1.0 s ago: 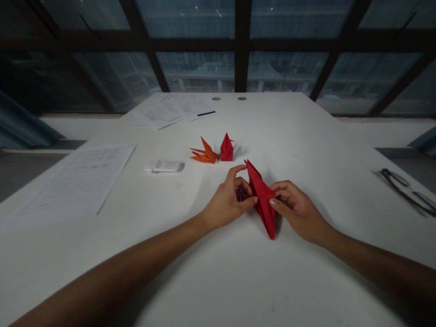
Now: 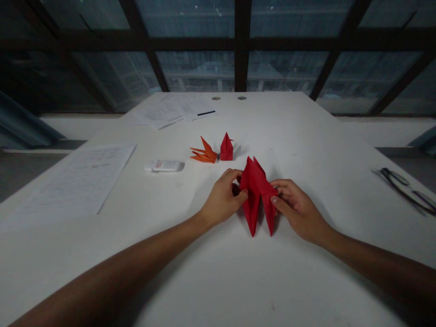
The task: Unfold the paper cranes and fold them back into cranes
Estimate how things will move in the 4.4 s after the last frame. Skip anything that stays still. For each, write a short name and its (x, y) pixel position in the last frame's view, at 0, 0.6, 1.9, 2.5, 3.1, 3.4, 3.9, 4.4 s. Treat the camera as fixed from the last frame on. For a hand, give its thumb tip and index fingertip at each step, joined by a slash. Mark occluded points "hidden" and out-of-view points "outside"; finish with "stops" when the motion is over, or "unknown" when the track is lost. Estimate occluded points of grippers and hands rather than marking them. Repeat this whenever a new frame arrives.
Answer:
red origami paper: (258, 191) (264, 194) (263, 196) (263, 184) (261, 192) (263, 190) (265, 191) (266, 183)
left hand: (245, 191)/(249, 181) (250, 191)/(249, 190) (254, 197)/(256, 191) (248, 189)/(250, 178) (245, 189)/(248, 188) (245, 191)/(247, 186) (245, 193)/(253, 189) (250, 190)/(241, 174)
right hand: (272, 197)/(268, 188) (266, 205)/(276, 188) (273, 199)/(277, 206) (283, 186)/(284, 194) (284, 193)/(284, 196) (284, 185)/(286, 180) (285, 183)/(275, 183) (282, 185)/(289, 175)

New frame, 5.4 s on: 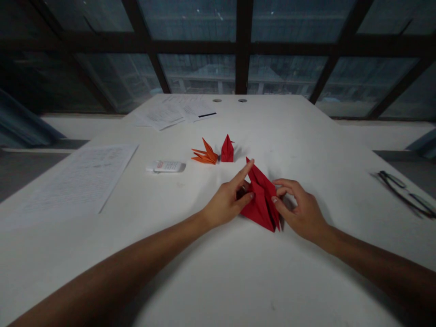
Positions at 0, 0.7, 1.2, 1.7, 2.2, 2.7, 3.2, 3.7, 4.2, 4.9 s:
red origami paper: (262, 200) (261, 202) (263, 207) (268, 208) (269, 202) (263, 207) (265, 196) (264, 197) (261, 198) (268, 213)
left hand: (253, 197)/(256, 168) (256, 201)/(258, 191) (255, 202)/(266, 199) (253, 206)/(272, 198) (263, 208)/(257, 200) (255, 199)/(257, 194) (243, 187)/(242, 192) (244, 180)/(239, 187) (243, 176)/(238, 177) (238, 182)/(239, 179)
right hand: (276, 198)/(271, 184) (267, 203)/(268, 194) (271, 198)/(269, 197) (276, 194)/(275, 195) (280, 189)/(276, 188) (275, 205)/(271, 198) (282, 186)/(281, 183) (285, 186)/(286, 185) (284, 191)/(282, 182) (287, 192)/(277, 176)

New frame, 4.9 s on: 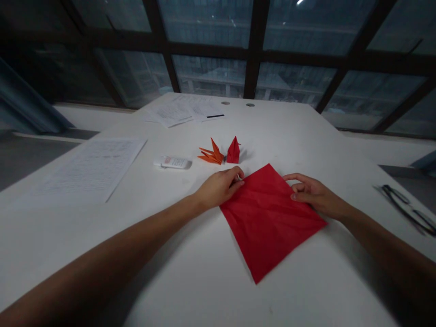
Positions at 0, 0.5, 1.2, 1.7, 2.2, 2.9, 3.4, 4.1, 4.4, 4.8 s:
red origami paper: (270, 216) (262, 196) (258, 201) (254, 188) (262, 182) (255, 180) (256, 180) (255, 184) (258, 186) (264, 184)
left hand: (242, 183)/(243, 181) (247, 202)/(255, 183) (247, 205)/(254, 185) (243, 187)/(249, 185) (241, 191)/(244, 195) (231, 179)/(237, 157) (247, 197)/(252, 188) (250, 195)/(243, 192) (253, 202)/(249, 196) (254, 214)/(261, 196)
right hand: (290, 197)/(281, 181) (286, 191)/(280, 177) (291, 192)/(277, 196) (285, 193)/(276, 190) (288, 183)/(287, 192) (286, 190)/(275, 183) (282, 191)/(274, 184) (280, 201)/(271, 184) (286, 190)/(277, 191) (283, 192)/(292, 170)

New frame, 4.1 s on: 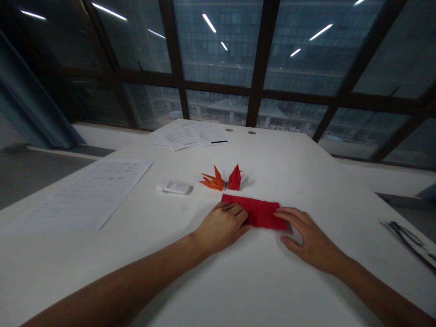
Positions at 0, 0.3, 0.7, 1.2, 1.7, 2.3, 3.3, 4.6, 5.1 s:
red origami paper: (258, 213) (260, 217) (266, 215) (268, 222) (267, 218) (250, 223) (270, 232) (262, 256) (256, 251)
left hand: (252, 226)/(244, 222) (255, 236)/(251, 227) (257, 251)/(263, 229) (256, 264)/(266, 237) (256, 262)/(266, 234) (243, 206)/(242, 204) (254, 230)/(253, 203) (250, 231)/(255, 229) (248, 218)/(250, 224)
right hand: (284, 235)/(274, 215) (290, 223)/(280, 223) (287, 227)/(295, 202) (282, 222)/(291, 201) (298, 223)/(301, 195) (269, 263)/(255, 242) (280, 229)/(280, 240) (281, 237)/(269, 241) (283, 247)/(271, 231)

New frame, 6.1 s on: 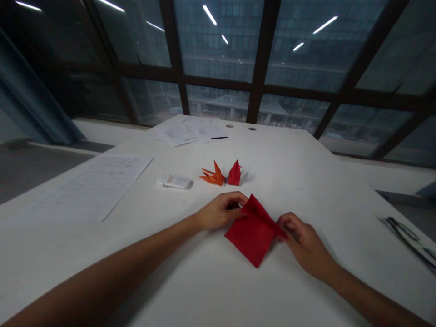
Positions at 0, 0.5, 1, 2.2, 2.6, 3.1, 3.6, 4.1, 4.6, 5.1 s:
red origami paper: (254, 230) (258, 234) (267, 221) (261, 226) (262, 224) (256, 215) (253, 207) (251, 207) (254, 199) (260, 201)
left hand: (249, 213)/(248, 211) (253, 219)/(250, 214) (276, 264)/(271, 236) (260, 247)/(262, 225) (263, 248)/(260, 225) (252, 233)/(251, 231) (251, 227)/(253, 217) (253, 230)/(253, 224) (256, 212)/(251, 207) (246, 201)/(243, 192)
right hand: (278, 227)/(277, 231) (275, 226)/(275, 233) (277, 226)/(274, 207) (275, 232)/(268, 216) (274, 230)/(275, 208) (274, 229)/(274, 208) (279, 226)/(274, 211) (281, 223)/(273, 222) (285, 218)/(276, 205) (277, 222)/(283, 196)

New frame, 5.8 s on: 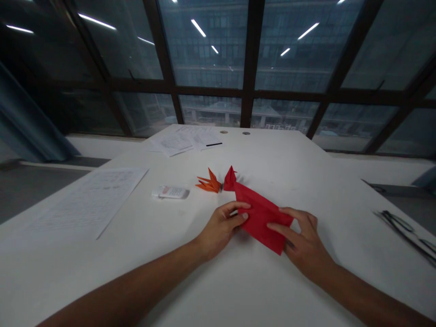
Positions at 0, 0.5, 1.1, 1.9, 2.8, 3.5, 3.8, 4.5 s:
red origami paper: (262, 218) (261, 212) (266, 222) (267, 218) (263, 237) (264, 234) (262, 232) (259, 233)
left hand: (250, 215)/(249, 207) (263, 241)/(262, 220) (259, 230)/(258, 211) (263, 241)/(264, 230) (256, 240)/(259, 225) (248, 232)/(262, 226) (245, 228)/(250, 223) (250, 229)/(246, 222)
right hand: (281, 231)/(269, 225) (281, 227)/(274, 225) (276, 224)/(271, 216) (273, 224)/(262, 229) (267, 240)/(256, 232) (272, 227)/(270, 228) (282, 228)/(277, 225) (281, 239)/(275, 239)

